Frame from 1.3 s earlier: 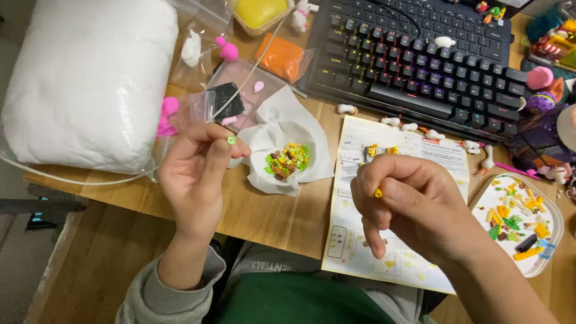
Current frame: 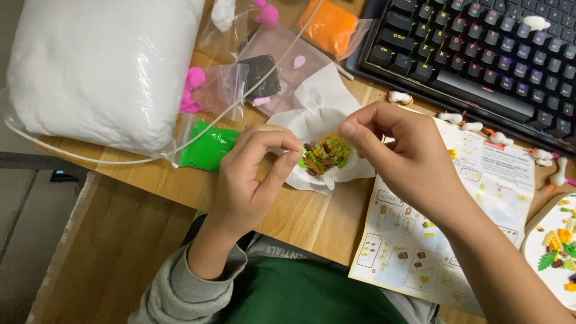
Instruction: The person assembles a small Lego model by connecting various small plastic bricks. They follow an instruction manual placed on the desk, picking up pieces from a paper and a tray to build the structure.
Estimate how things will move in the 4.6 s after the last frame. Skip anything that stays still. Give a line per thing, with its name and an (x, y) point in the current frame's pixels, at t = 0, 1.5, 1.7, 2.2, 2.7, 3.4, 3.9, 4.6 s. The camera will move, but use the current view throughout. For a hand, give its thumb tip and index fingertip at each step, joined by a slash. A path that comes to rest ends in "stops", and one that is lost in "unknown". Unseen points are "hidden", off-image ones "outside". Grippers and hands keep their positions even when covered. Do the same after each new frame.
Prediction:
tiny light green Lego piece: (300, 152) (302, 156) (305, 156) (307, 157) (305, 155) (315, 154) stops
left hand: (293, 152)/(296, 150) (295, 161)/(297, 156) (299, 162)/(300, 158) (300, 161)/(302, 157) (299, 160)/(300, 156) (308, 158)/(309, 152) stops
right hand: (343, 124)/(344, 140) (349, 160)/(359, 160) (362, 162)/(340, 152) (386, 187)/(345, 169) (353, 183)/(335, 173) (368, 172)/(347, 163) (369, 176)/(340, 154) (354, 151)/(348, 145)

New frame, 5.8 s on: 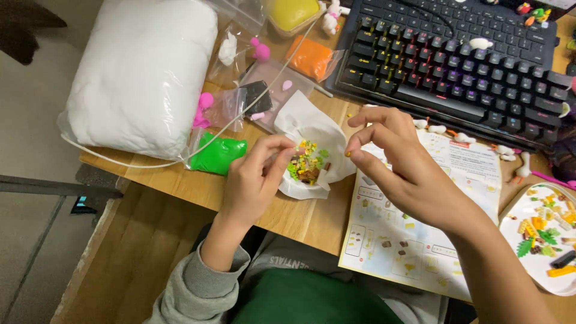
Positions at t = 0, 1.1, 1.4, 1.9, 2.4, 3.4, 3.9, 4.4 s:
tiny light green Lego piece: (296, 148) (482, 206) (474, 205) (281, 130) (288, 147) stops
tiny yellow round Lego piece: (348, 153) (555, 245) (546, 242) (395, 161) (324, 150) hidden hidden hidden
left hand: (290, 154)/(290, 146) (478, 212)/(465, 195) (470, 213)/(455, 197) (273, 133)/(273, 134) (282, 149)/(282, 143) stops
right hand: (355, 154)/(349, 158) (574, 245)/(538, 249) (565, 245)/(531, 243) (408, 148)/(395, 167) (325, 155)/(323, 147) (329, 155)/(315, 167) (333, 144)/(310, 148) (330, 156)/(310, 172)

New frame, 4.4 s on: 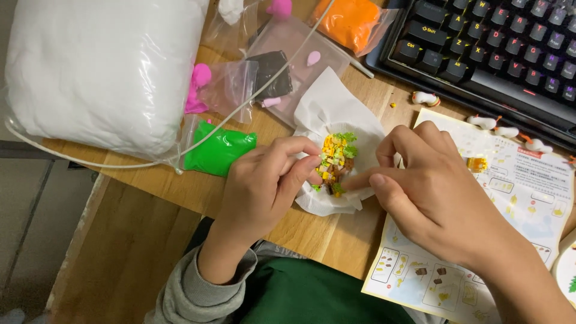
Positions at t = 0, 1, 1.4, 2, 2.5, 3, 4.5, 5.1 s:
tiny light green Lego piece: (321, 157) (321, 157) (323, 154) hidden hidden hidden outside outside
left hand: (314, 160)/(315, 150) (315, 161)/(315, 152) (316, 158)/(314, 150) (312, 152)/(307, 142) (313, 149)/(308, 142) (310, 144)/(307, 140) outside outside
right hand: (375, 175)/(340, 184) (352, 193)/(349, 201) (350, 184)/(368, 198) (335, 186)/(350, 181) (337, 188)/(341, 190) (331, 182)/(350, 175) outside outside

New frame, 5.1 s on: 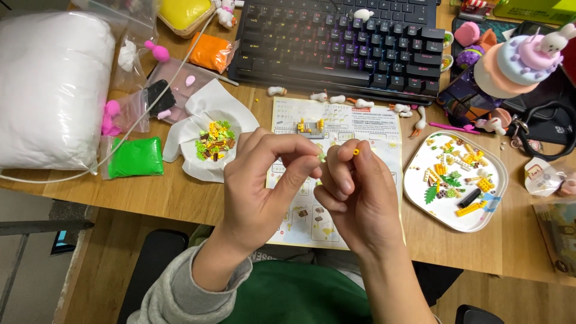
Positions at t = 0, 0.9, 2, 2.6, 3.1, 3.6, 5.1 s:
tiny light green Lego piece: (321, 158) (331, 155) (332, 154) (328, 162) (327, 166) (327, 163) (332, 167)
tiny yellow round Lego piece: (356, 151) (365, 154) (335, 155) (331, 163) (330, 166) (330, 164) (334, 168)
left hand: (314, 161)/(314, 156) (322, 157)/(322, 152) (327, 155)/(328, 152) (324, 161)/(327, 159) (321, 166)/(322, 159) (321, 164)/(322, 157) (324, 168)/(327, 160)
right hand: (362, 144)/(340, 156) (368, 138)/(359, 171) (341, 156)/(342, 155) (333, 166)/(337, 162) (336, 169)/(339, 168) (337, 166)/(340, 166) (336, 174)/(341, 171)

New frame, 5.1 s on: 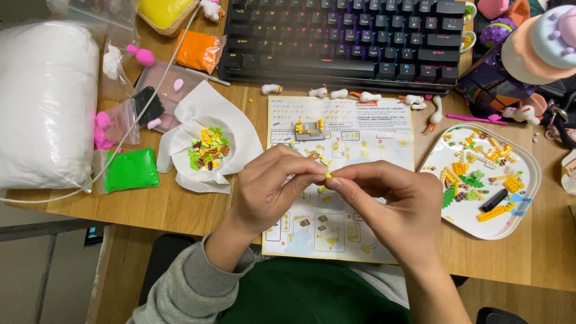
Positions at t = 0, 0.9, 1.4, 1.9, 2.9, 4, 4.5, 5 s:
left hand: (317, 177)/(321, 168) (315, 176)/(316, 168) (317, 174)/(317, 165) (316, 171)/(316, 165) (321, 174)/(320, 168) (323, 174)/(324, 167) (329, 170)/(334, 170) (330, 172)/(336, 171)
right hand: (332, 183)/(338, 178) (332, 180)/(335, 178) (332, 177)/(337, 173) (331, 177)/(333, 173) (334, 180)/(337, 174) (338, 180)/(336, 167) stops

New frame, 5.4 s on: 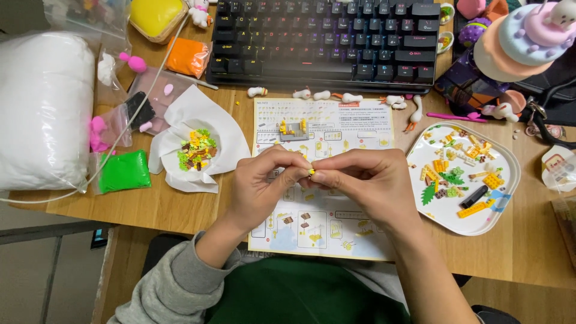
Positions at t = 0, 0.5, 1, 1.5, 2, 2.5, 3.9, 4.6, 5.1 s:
tiny light green Lego piece: (311, 171) (311, 171) (307, 163) (323, 179) hidden hidden hidden (309, 145) (292, 147)
tiny yellow round Lego piece: (312, 172) (313, 171) (309, 166) (327, 188) (529, 232) (554, 233) (383, 158) (336, 148) (331, 151)
left hand: (305, 171)/(311, 170) (306, 170)/(312, 170) (304, 162)/(311, 161) (318, 174)/(329, 179) (406, 183)/(400, 183) (490, 197)/(489, 189) (363, 154)/(365, 156) (306, 144)/(308, 131) (284, 150)/(296, 134)
right hand: (311, 178)/(312, 164) (312, 178)/(313, 163) (315, 171)/(310, 159) (335, 189)/(332, 183) (543, 237)/(532, 233) (564, 239)/(556, 231) (389, 168)/(387, 159) (339, 154)/(339, 146) (334, 155)/(334, 153)

